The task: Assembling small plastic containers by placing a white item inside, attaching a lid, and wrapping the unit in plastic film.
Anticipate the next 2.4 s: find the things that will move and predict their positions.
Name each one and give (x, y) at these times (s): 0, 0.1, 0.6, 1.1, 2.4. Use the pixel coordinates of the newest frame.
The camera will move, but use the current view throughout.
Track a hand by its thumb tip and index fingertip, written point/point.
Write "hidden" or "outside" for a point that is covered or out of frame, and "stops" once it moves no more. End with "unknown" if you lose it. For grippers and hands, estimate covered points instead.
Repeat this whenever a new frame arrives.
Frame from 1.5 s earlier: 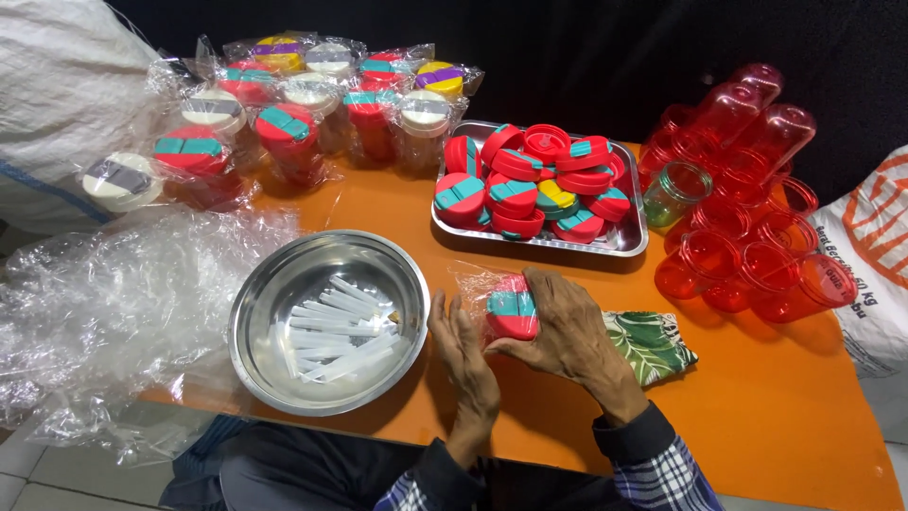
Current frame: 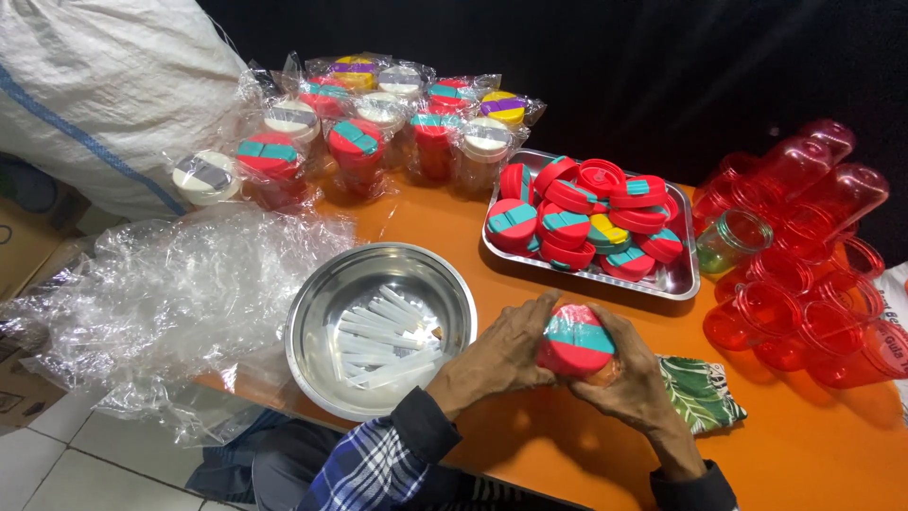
film-wrapped red container with red and teal lid: (577, 343) (582, 335) (514, 214) (434, 170) (424, 160)
left hand: (560, 386)/(559, 295) (565, 377)/(559, 284) (509, 221)/(476, 172) (427, 156)/(410, 130) (420, 186)/(414, 151)
right hand: (566, 380)/(595, 306) (570, 369)/(602, 294) (489, 220)/(541, 166) (418, 190)/(447, 141) (424, 192)/(441, 149)

